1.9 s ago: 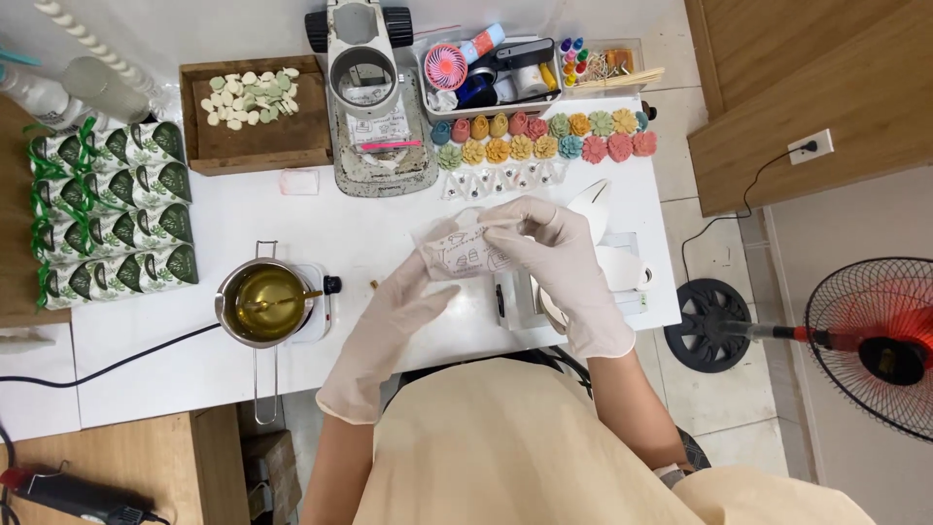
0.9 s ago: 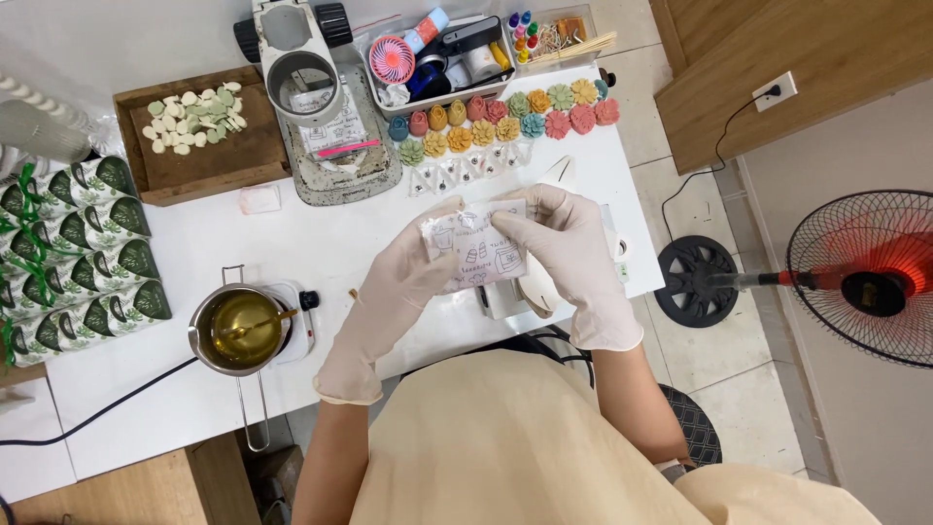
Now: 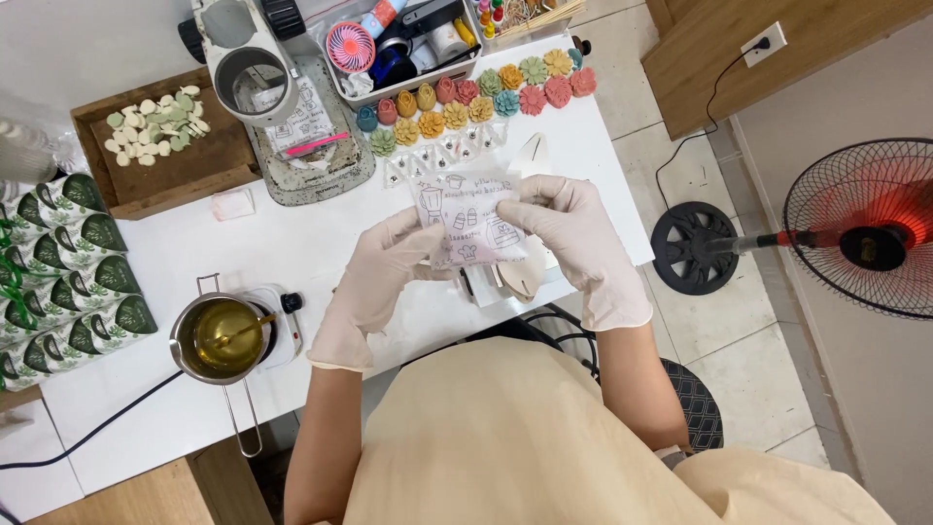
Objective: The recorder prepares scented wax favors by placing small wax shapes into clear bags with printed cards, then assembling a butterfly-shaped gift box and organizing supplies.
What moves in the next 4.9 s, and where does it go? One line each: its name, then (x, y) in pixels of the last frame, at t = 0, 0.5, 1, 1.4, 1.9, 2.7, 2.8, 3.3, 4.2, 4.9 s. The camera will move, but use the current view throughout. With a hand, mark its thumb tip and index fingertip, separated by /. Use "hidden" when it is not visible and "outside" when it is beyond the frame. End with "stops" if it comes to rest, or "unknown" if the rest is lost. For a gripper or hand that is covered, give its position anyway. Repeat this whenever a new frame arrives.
small printed bag with pink wax shape: (471, 220) (484, 218) (510, 240) (521, 252) (555, 242) (513, 208) (513, 207) (514, 205) (510, 201) (525, 203)
green and white petal-fold gift box: (525, 241) (525, 241) (525, 241) (525, 241) (525, 241) (525, 241) (525, 241) (525, 241) (528, 201) (535, 204)
left hand: (440, 230)/(455, 211) (447, 218)/(464, 211) (459, 226)/(487, 220) (495, 257)/(493, 232) (512, 272)/(527, 263) (459, 207)/(435, 178) (460, 207)/(443, 178) (469, 205)/(459, 175) (508, 207)/(474, 164) (518, 206)/(471, 165)
right hand: (505, 213)/(502, 203) (516, 221)/(508, 206) (550, 240)/(541, 237) (592, 262)/(585, 204) (576, 260)/(566, 234) (531, 214)/(528, 196) (530, 213)/(528, 196) (528, 214)/(525, 189) (520, 218)/(520, 196) (580, 233)/(610, 203)

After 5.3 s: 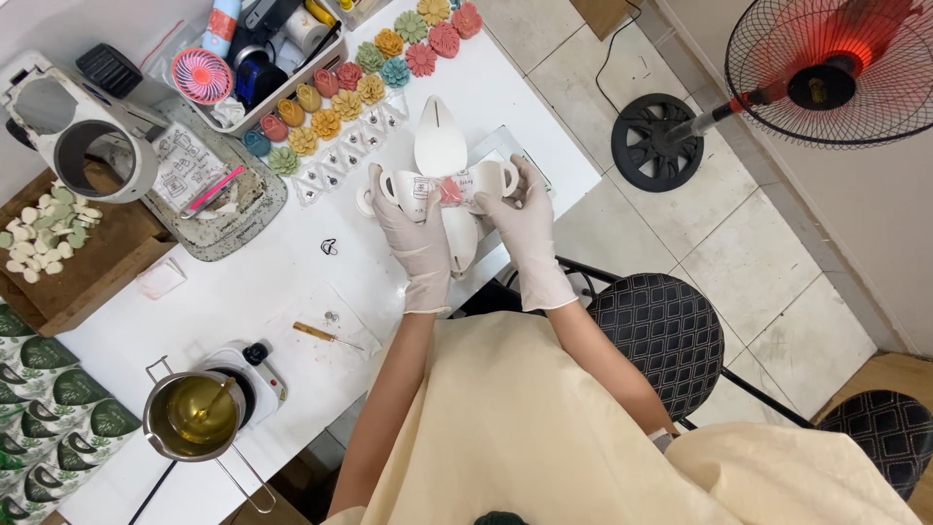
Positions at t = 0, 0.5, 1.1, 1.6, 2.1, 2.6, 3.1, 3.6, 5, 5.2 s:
left hand: (438, 195)/(377, 169) (435, 196)/(401, 146) (470, 206)/(459, 150) (455, 202)/(450, 157) (441, 196)/(441, 184) (425, 197)/(400, 163) (443, 214)/(436, 176) (458, 199)/(454, 182) (385, 218)/(374, 201) (420, 213)/(415, 187)
right hand: (481, 196)/(512, 159) (466, 212)/(467, 166) (475, 209)/(466, 179) (465, 189)/(463, 175) (463, 195)/(457, 181) (464, 195)/(461, 184) (462, 196)/(464, 182) (478, 184)/(470, 168) (459, 188)/(458, 184) (464, 191)/(462, 179)

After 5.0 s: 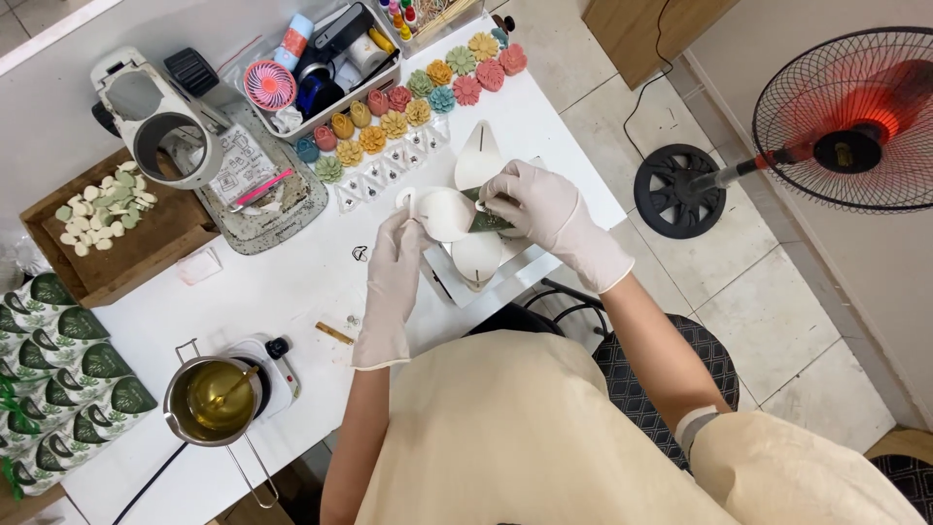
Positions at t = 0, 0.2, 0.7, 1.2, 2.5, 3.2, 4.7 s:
green and white petal-fold gift box: (478, 213) (481, 209) (505, 207) (513, 212) (397, 298) outside (65, 500)
left hand: (414, 229)/(404, 212) (449, 227)/(447, 202) (490, 218)/(485, 184) (505, 217)/(504, 195) (445, 304)/(381, 254) (281, 473)/(176, 492) (119, 509)/(123, 490)
right hand: (490, 206)/(489, 202) (493, 210)/(492, 198) (512, 199)/(504, 201) (522, 203)/(521, 194) (441, 254)/(428, 243) (253, 430)/(262, 416) (122, 439)/(131, 422)

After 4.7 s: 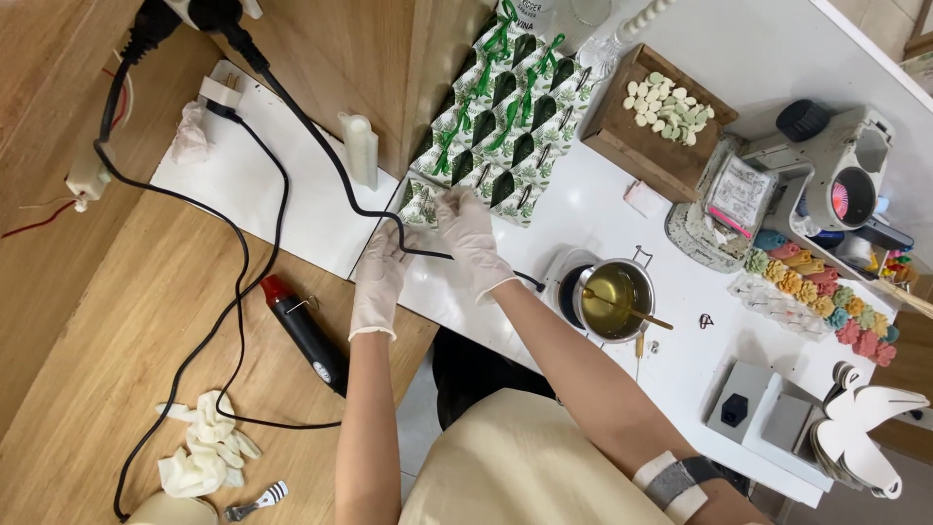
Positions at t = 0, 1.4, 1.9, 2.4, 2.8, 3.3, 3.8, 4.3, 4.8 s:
green and white petal-fold gift box: (421, 204) (423, 229) stops
stack of flat white butterfly-shaped box blanks: (854, 427) (854, 427) (854, 427) (854, 427) (828, 458) (859, 460) outside (880, 239) (847, 210)
left hand: (384, 231)/(395, 223) (383, 228)/(395, 216) (288, 327)/(261, 314) (694, 395)/(686, 351) (785, 408)/(750, 368) (810, 402)/(802, 375) (874, 329)/(827, 289) (713, 346)/(682, 318) (728, 353)/(697, 325)
right hand: (438, 199)/(448, 197) (428, 232)/(434, 217) (540, 300)/(524, 284) (796, 442)/(775, 410) (825, 505)/(852, 497) (820, 482)/(807, 468) (902, 377)/(891, 350) (850, 240)/(841, 225) (837, 211)/(803, 210)

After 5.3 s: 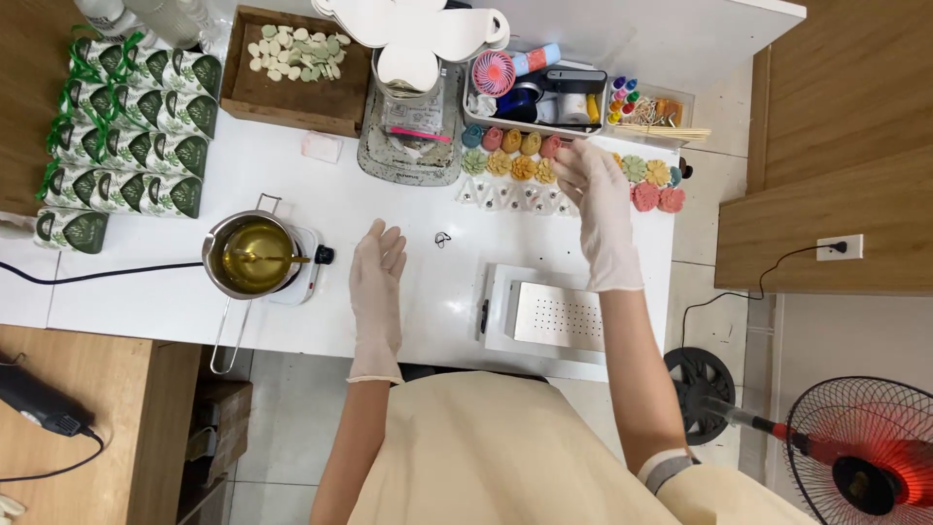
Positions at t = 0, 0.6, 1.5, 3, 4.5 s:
long translucent silicone spiral candle mold: (15, 226) (15, 226) (15, 226) (6, 357) (318, 255)
left hand: (370, 239)/(379, 222) (414, 230)/(388, 229) (204, 344)/(221, 319) outside (266, 349)/(267, 302)
right hand: (582, 149)/(570, 146) (458, 377)/(478, 332) (305, 352)/(308, 355) outside (312, 259)/(313, 237)

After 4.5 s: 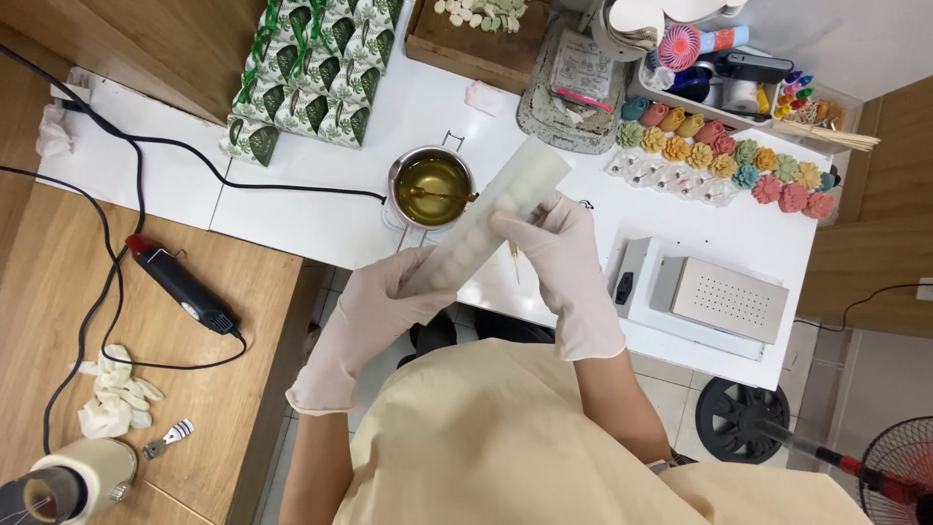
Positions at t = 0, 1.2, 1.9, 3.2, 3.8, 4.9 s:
long translucent silicone spiral candle mold: (485, 222) (455, 238) (353, 261) (495, 141) (503, 137) (465, 211)
left hand: (449, 299)/(445, 256) (388, 265)/(445, 275) (254, 353)/(282, 334) (382, 178)/(406, 181) (416, 163)/(424, 164) (413, 168)/(433, 165)
right hand: (498, 226)/(501, 206) (471, 211)/(461, 211) (337, 291)/(342, 247) (487, 155)/(505, 127) (484, 153)/(508, 120) (473, 209)/(467, 199)

